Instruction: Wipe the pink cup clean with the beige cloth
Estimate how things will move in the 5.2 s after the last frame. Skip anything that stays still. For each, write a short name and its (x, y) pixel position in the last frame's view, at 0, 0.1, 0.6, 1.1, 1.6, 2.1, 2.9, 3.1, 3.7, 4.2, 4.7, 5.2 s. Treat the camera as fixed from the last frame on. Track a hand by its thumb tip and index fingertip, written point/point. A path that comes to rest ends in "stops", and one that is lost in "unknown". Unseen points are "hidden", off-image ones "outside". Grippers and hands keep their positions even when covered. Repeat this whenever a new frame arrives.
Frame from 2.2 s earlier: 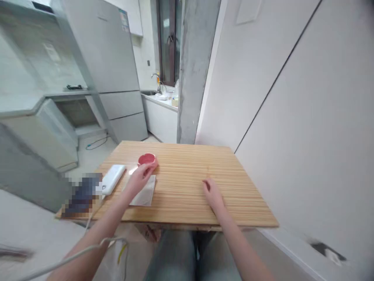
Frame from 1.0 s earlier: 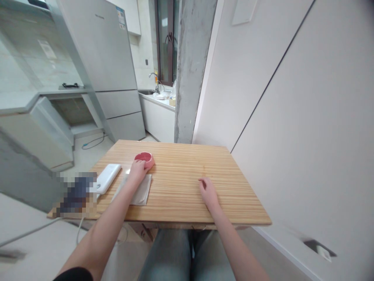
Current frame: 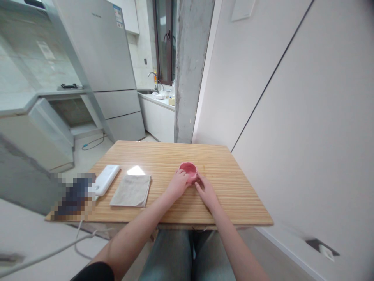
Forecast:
beige cloth: (131, 190) (131, 190) (131, 190) (138, 191) (192, 193) (189, 179) (186, 186) (188, 186) (189, 182) (188, 183) (189, 181) (185, 183)
left hand: (191, 183)/(191, 180) (191, 183)/(191, 180) (148, 175)/(150, 168) (133, 186)/(127, 187) (182, 175)/(181, 172) (179, 177)/(179, 172) (176, 171)/(175, 165) (182, 172)/(181, 167) (184, 172)/(175, 162) (182, 173)/(174, 163) (183, 170)/(177, 165) (179, 171)/(176, 167)
right hand: (196, 184)/(196, 173) (196, 184)/(196, 173) (197, 184)/(197, 173) (203, 182)/(202, 174) (197, 185)/(193, 180) (190, 182)/(186, 177) (186, 190)/(184, 189) (187, 186)/(186, 187) (186, 184)/(184, 184) (185, 185)/(184, 184) (186, 183)/(183, 182) (182, 183)/(180, 184)

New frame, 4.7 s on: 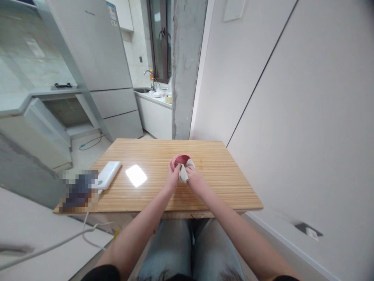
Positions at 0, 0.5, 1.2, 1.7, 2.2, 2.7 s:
pink cup: (182, 165) (178, 165) (179, 169) (177, 166) (181, 171) (182, 173)

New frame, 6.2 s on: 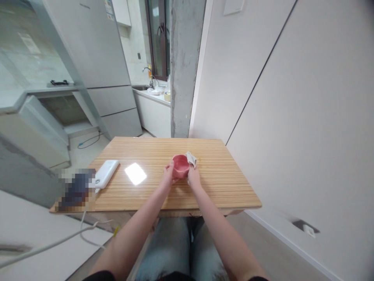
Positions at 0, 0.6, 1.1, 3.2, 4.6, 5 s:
pink cup: (181, 166) (180, 168) (178, 168) (175, 168) hidden (219, 158)
beige cloth: (192, 162) (191, 162) (192, 162) (186, 175) stops
left hand: (176, 163)/(172, 164) (175, 162)/(175, 163) (174, 163)/(175, 163) (169, 165)/(168, 163) (182, 173)/(181, 167) (182, 187)/(183, 177)
right hand: (190, 162)/(188, 158) (188, 164)/(187, 159) (189, 163)/(187, 159) (185, 166)/(180, 165) unknown

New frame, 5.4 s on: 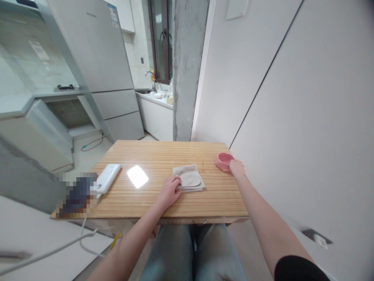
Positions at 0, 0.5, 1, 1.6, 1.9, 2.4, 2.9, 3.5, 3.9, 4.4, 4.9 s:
beige cloth: (189, 178) (187, 178) (171, 178) (173, 178) (182, 178) (184, 178) (194, 180) (235, 185) stops
left hand: (180, 189)/(182, 186) (181, 178)/(182, 179) (148, 182)/(142, 175) (154, 174)/(155, 171) (191, 184)/(197, 177) (197, 187)/(201, 181) (175, 177)/(177, 172) (180, 180)/(181, 179) (182, 183)/(186, 180) (185, 181)/(187, 178) (184, 180)/(188, 173)

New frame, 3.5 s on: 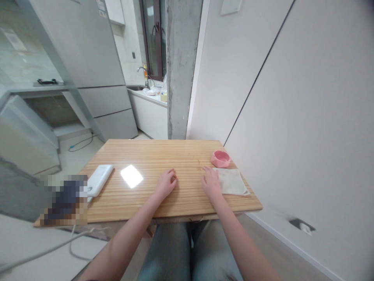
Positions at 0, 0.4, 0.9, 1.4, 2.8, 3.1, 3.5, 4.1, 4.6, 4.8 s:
pink cup: (221, 159) (221, 159) (221, 159) (219, 158) (126, 162) stops
beige cloth: (230, 182) (230, 182) (230, 182) (230, 182) (210, 181) (159, 191) (116, 192) stops
left hand: (175, 179)/(177, 178) (178, 181)/(182, 178) (181, 180)/(183, 176) (180, 179)/(184, 172) (134, 167)/(130, 164) (158, 181)/(160, 174) (131, 192)/(128, 183) (184, 177)/(187, 176) (184, 179)/(187, 176) (155, 162)/(155, 159)
right hand: (204, 177)/(201, 168) (179, 180)/(173, 174) (198, 171)/(200, 157) (215, 163)/(217, 161) (207, 185)/(207, 178) (164, 194)/(160, 184) (203, 177)/(198, 174) (186, 176)/(183, 173) stops

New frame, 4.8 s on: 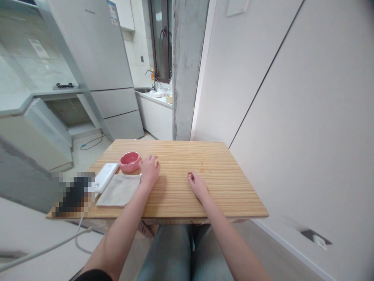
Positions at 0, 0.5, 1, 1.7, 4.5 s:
pink cup: (130, 162) (132, 161) (186, 170) (186, 172) (182, 170)
beige cloth: (119, 190) (119, 190) (119, 190) (125, 190) (186, 177)
left hand: (158, 163)/(159, 159) (139, 164)/(136, 165) (190, 179)/(189, 178) (118, 183)/(123, 178) (178, 170)/(174, 163)
right hand: (189, 176)/(187, 175) (191, 174)/(188, 177) (198, 171)/(195, 165) (198, 171)/(194, 167) (183, 180)/(179, 179)

